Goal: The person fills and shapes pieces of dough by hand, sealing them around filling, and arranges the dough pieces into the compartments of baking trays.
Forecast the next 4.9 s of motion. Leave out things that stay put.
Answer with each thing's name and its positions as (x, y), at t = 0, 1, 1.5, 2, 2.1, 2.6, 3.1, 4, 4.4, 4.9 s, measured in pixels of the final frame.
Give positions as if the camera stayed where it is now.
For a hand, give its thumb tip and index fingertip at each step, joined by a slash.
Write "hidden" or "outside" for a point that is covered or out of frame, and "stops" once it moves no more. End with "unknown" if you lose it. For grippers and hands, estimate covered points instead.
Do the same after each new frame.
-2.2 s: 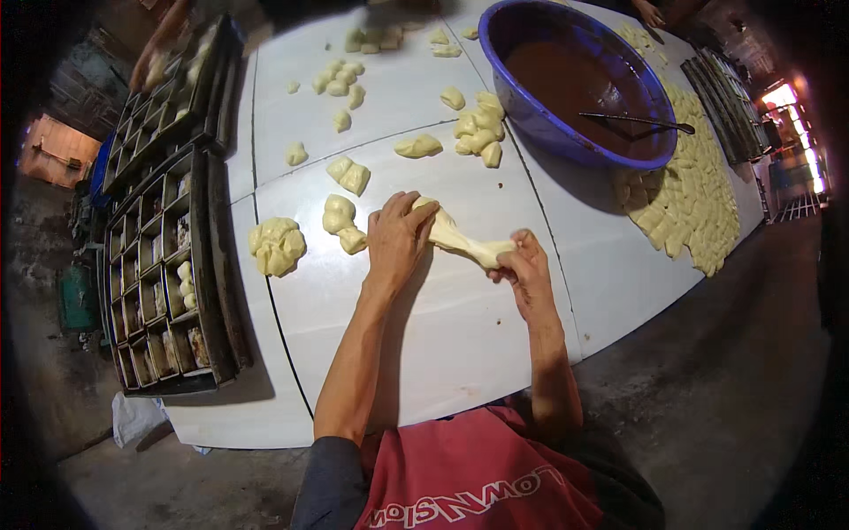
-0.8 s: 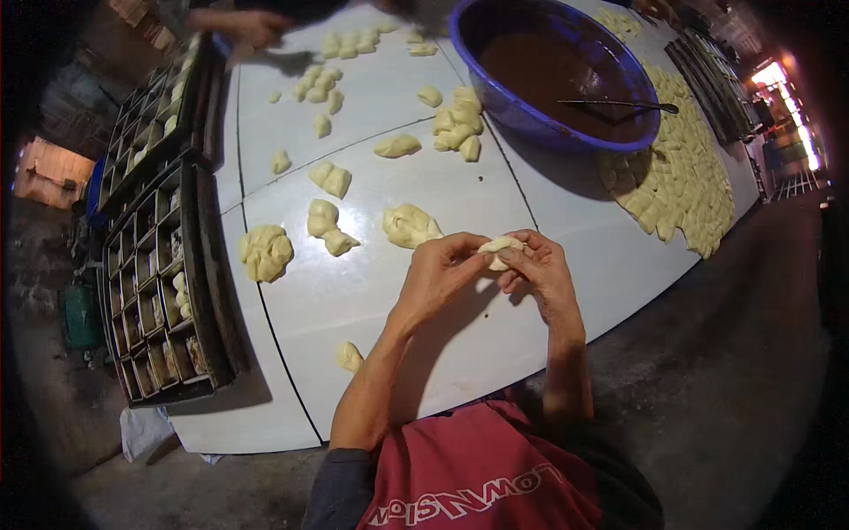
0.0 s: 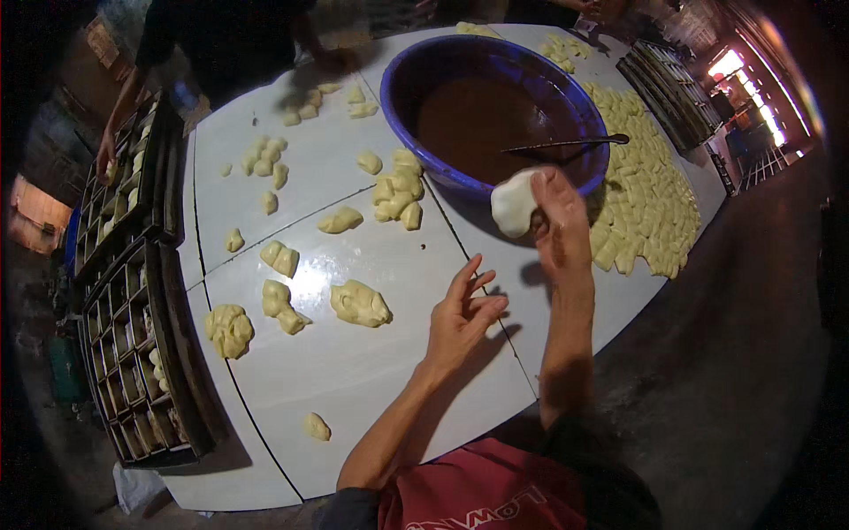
small filled dough bun: (517, 203) (412, 292) (363, 349) (354, 368) (357, 371) (385, 375) stops
small filled dough bun: hidden hidden hidden hidden hidden hidden hidden (459, 296) (441, 300) (477, 291)
left hand: (499, 299)/(477, 260) (402, 294)/(412, 282) (353, 319)/(366, 311) (354, 352)/(367, 339) (363, 359)/(374, 343) (347, 355)/(339, 342) (357, 307)/(350, 291) (410, 314)/(409, 296) (434, 315)/(431, 297) (505, 302)/(468, 240)
right hand: (532, 178)/(526, 181) (426, 291)/(422, 267) (371, 338)/(369, 321) (359, 352)/(370, 339) (365, 348)/(376, 338) (392, 363)/(398, 349) (380, 286)/(384, 280) (452, 300)/(441, 287) (444, 303)/(439, 288) (486, 284)/(479, 262)

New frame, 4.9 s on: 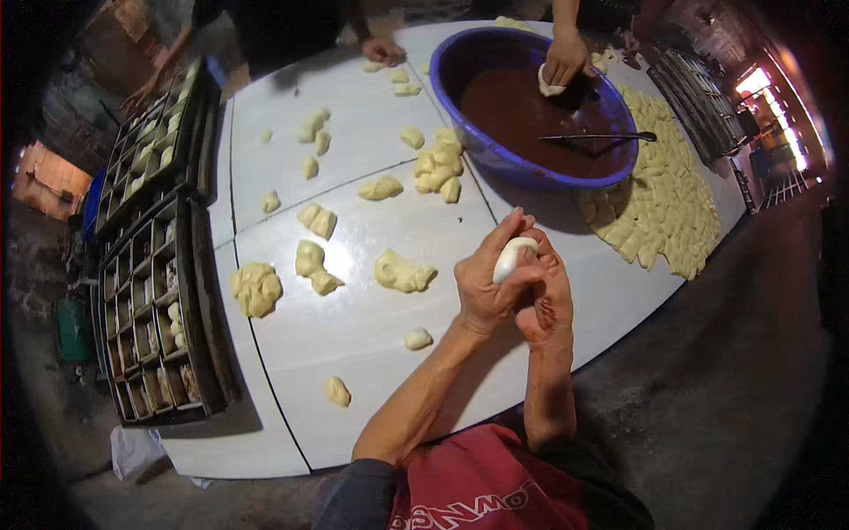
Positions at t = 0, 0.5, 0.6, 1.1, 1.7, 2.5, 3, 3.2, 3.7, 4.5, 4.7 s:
lump of pale dough: (403, 272) (403, 272) (403, 272) (403, 272) (403, 272) (403, 272) (403, 269) (405, 279) (397, 272) (384, 262) (392, 268)
small filled dough bun: (513, 258) (533, 152) (524, 164) (488, 212) (414, 265) (414, 299) (410, 318) stops
small filled dough bun: hidden hidden hidden hidden hidden hidden hidden hidden (446, 266) (478, 269) (476, 278)
left hand: (541, 268)/(508, 209) (490, 250)/(484, 233) (482, 254)/(477, 244) (467, 218)/(488, 217) (401, 258)/(406, 252) (404, 292)/(417, 285) (388, 278)/(375, 255) (397, 273)/(394, 256) (424, 283)/(427, 245) (443, 295)/(433, 244) (469, 289)/(465, 262)
right hand: (523, 250)/(516, 232) (533, 155)/(533, 154) (522, 171)/(522, 168) (491, 187)/(489, 184) (412, 275)/(410, 267) (407, 287)/(417, 278) (420, 283)/(436, 260) (426, 285)/(436, 277) (433, 276)/(438, 264) (495, 273)/(480, 250) (474, 282)/(472, 271)

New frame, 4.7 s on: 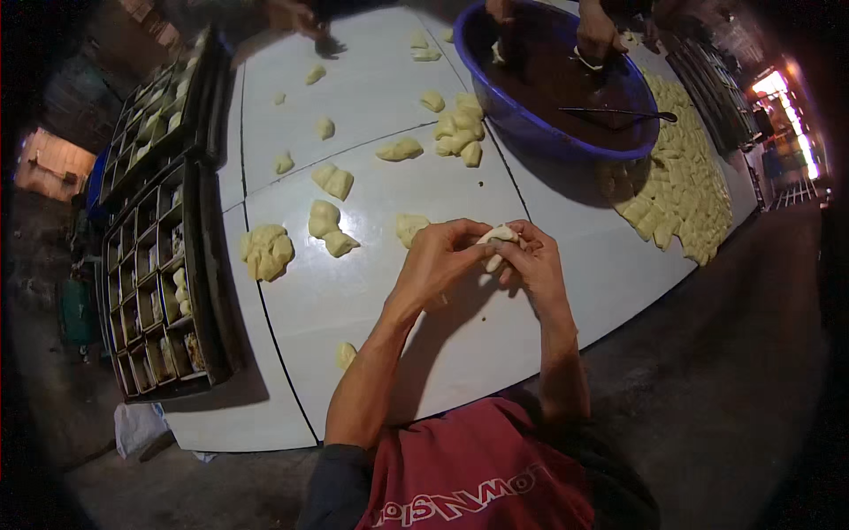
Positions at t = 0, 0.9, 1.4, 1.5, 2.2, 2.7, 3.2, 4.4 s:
small filled dough bun: (435, 303) (435, 303) (435, 303) (435, 303) (435, 303) (435, 303) (435, 303) (192, 359)
small filled dough bun: (428, 281) (428, 281) (428, 281) (428, 281) (428, 281) (428, 281) (428, 281) (190, 345)
small filled dough bun: (497, 242) (563, 115) (563, 117) (542, 141) (436, 225) (431, 235) (421, 257) (186, 331)
left hand: (491, 252)/(486, 226) (510, 220)/(499, 198) (518, 196)/(518, 187) (511, 179)/(524, 176) (427, 207)/(426, 200) (428, 241)/(431, 224) (406, 242)/(414, 236) (208, 355)/(189, 341)
right hand: (495, 246)/(493, 236) (556, 113)/(555, 110) (554, 102)/(553, 103) (541, 121)/(539, 117) (440, 227)/(435, 209) (433, 240)/(442, 220) (435, 258)/(429, 239) (189, 325)/(197, 312)

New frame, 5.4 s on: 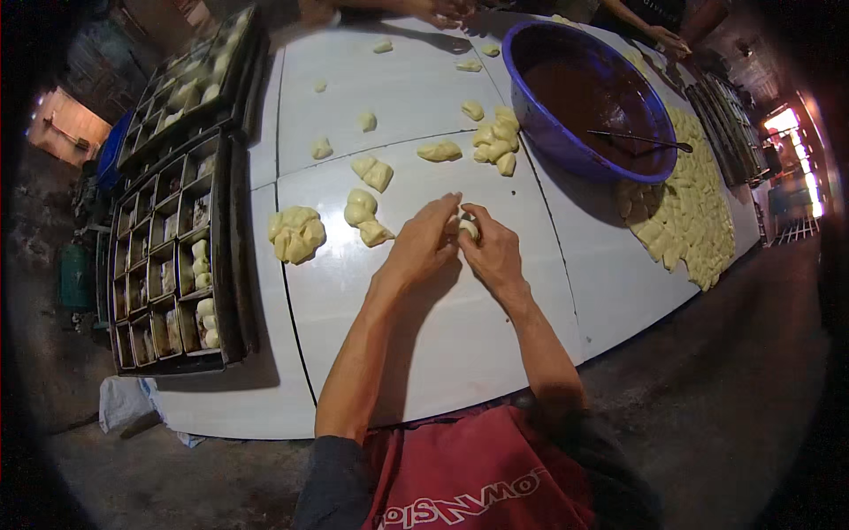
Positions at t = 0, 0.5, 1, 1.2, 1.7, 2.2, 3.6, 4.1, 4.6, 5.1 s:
lump of pale dough: (466, 228) (479, 257) (447, 266) (443, 265) (436, 261) stops
small filled dough bun: hidden hidden (475, 261) (516, 272) (508, 251) (585, 231) (486, 225) (441, 254) (449, 272) (461, 302)
left hand: (448, 231)/(458, 200) (461, 269)/(457, 263) (438, 276)/(442, 263) (442, 274)/(443, 247) (505, 269)/(498, 254) (603, 244)/(574, 191) (461, 227)/(465, 224) (439, 226)/(443, 224) (446, 264)/(453, 255) (433, 267)/(425, 261)
right hand: (461, 233)/(468, 212) (490, 251)/(486, 245) (462, 272)/(461, 262) (510, 270)/(502, 256) (509, 253)/(510, 246) (603, 211)/(594, 208) (481, 249)/(486, 209) (453, 253)/(447, 238) (451, 258)/(463, 250) (465, 309)/(467, 296)

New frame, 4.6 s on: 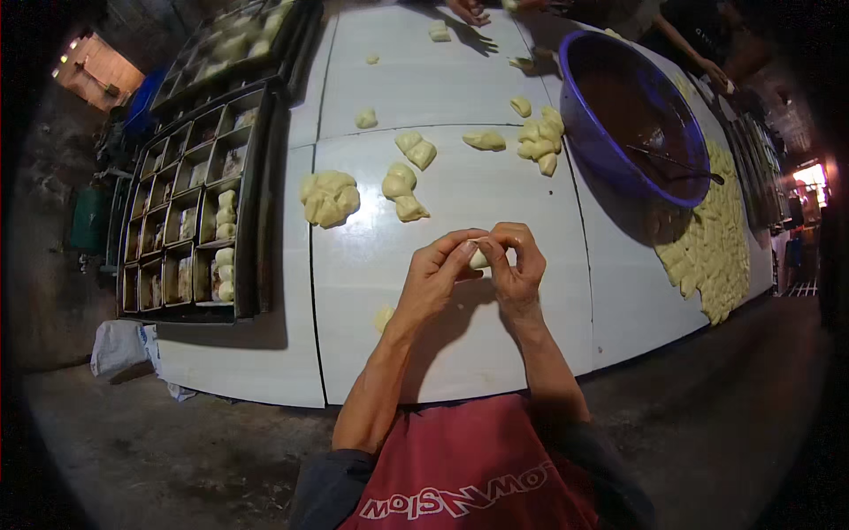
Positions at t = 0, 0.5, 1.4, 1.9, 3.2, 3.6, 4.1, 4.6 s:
lump of pale dough: (464, 246) (464, 246) (508, 260) (434, 304) (639, 169) (612, 155) (595, 171) (505, 190)
small filled dough bun: (479, 257) (483, 290) stops
small oval dough scrap: (383, 318) (383, 318) (391, 320) (396, 310) (441, 308) stops
left hand: (475, 249)/(482, 241) (460, 251)/(451, 245) (397, 331)/(384, 299) (392, 293)/(395, 304) (591, 256)/(569, 199) (552, 231)/(546, 214) (572, 181)/(583, 183) (499, 191)/(498, 188)
right hand: (481, 244)/(494, 237) (485, 298)/(489, 285) (518, 249)/(501, 243) (432, 324)/(432, 299) (647, 158)/(642, 155) (607, 158)/(605, 159) (604, 146)/(599, 144) (504, 215)/(510, 185)

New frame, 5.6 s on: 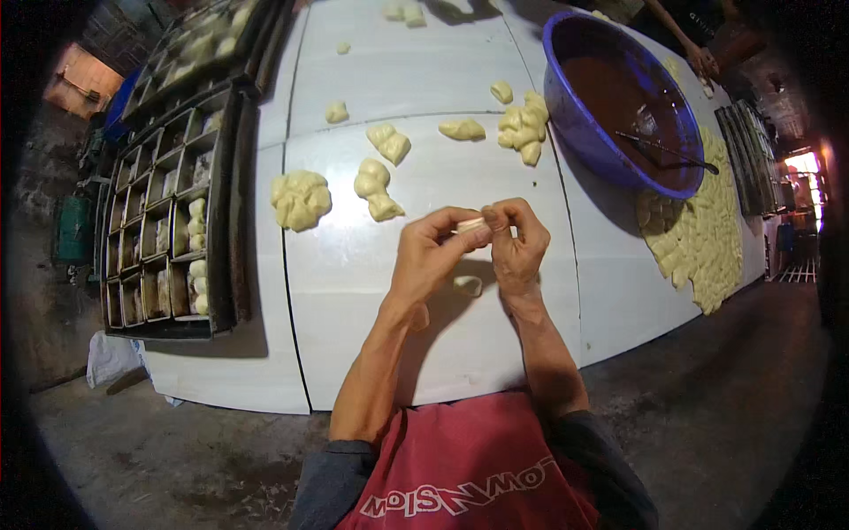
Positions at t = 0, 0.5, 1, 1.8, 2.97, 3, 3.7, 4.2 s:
lump of pale dough: (472, 227) (474, 268) stops
small filled dough bun: (531, 154) (531, 154) (540, 184) (581, 232) (573, 186) (562, 189) (508, 216) (498, 211)
left hand: (478, 224)/(482, 219) (467, 281)/(462, 258) (474, 244)/(465, 220) (595, 238)/(572, 172) (553, 183)/(559, 183) (540, 185)/(544, 186) (503, 194)/(498, 188) (492, 218)/(490, 200)
right hand: (481, 216)/(489, 210) (495, 222)/(497, 218) (529, 192)/(542, 195) (568, 235)/(572, 225) (589, 170)/(584, 160) (582, 181)/(578, 168) (511, 202)/(501, 201) (498, 222)/(500, 211)

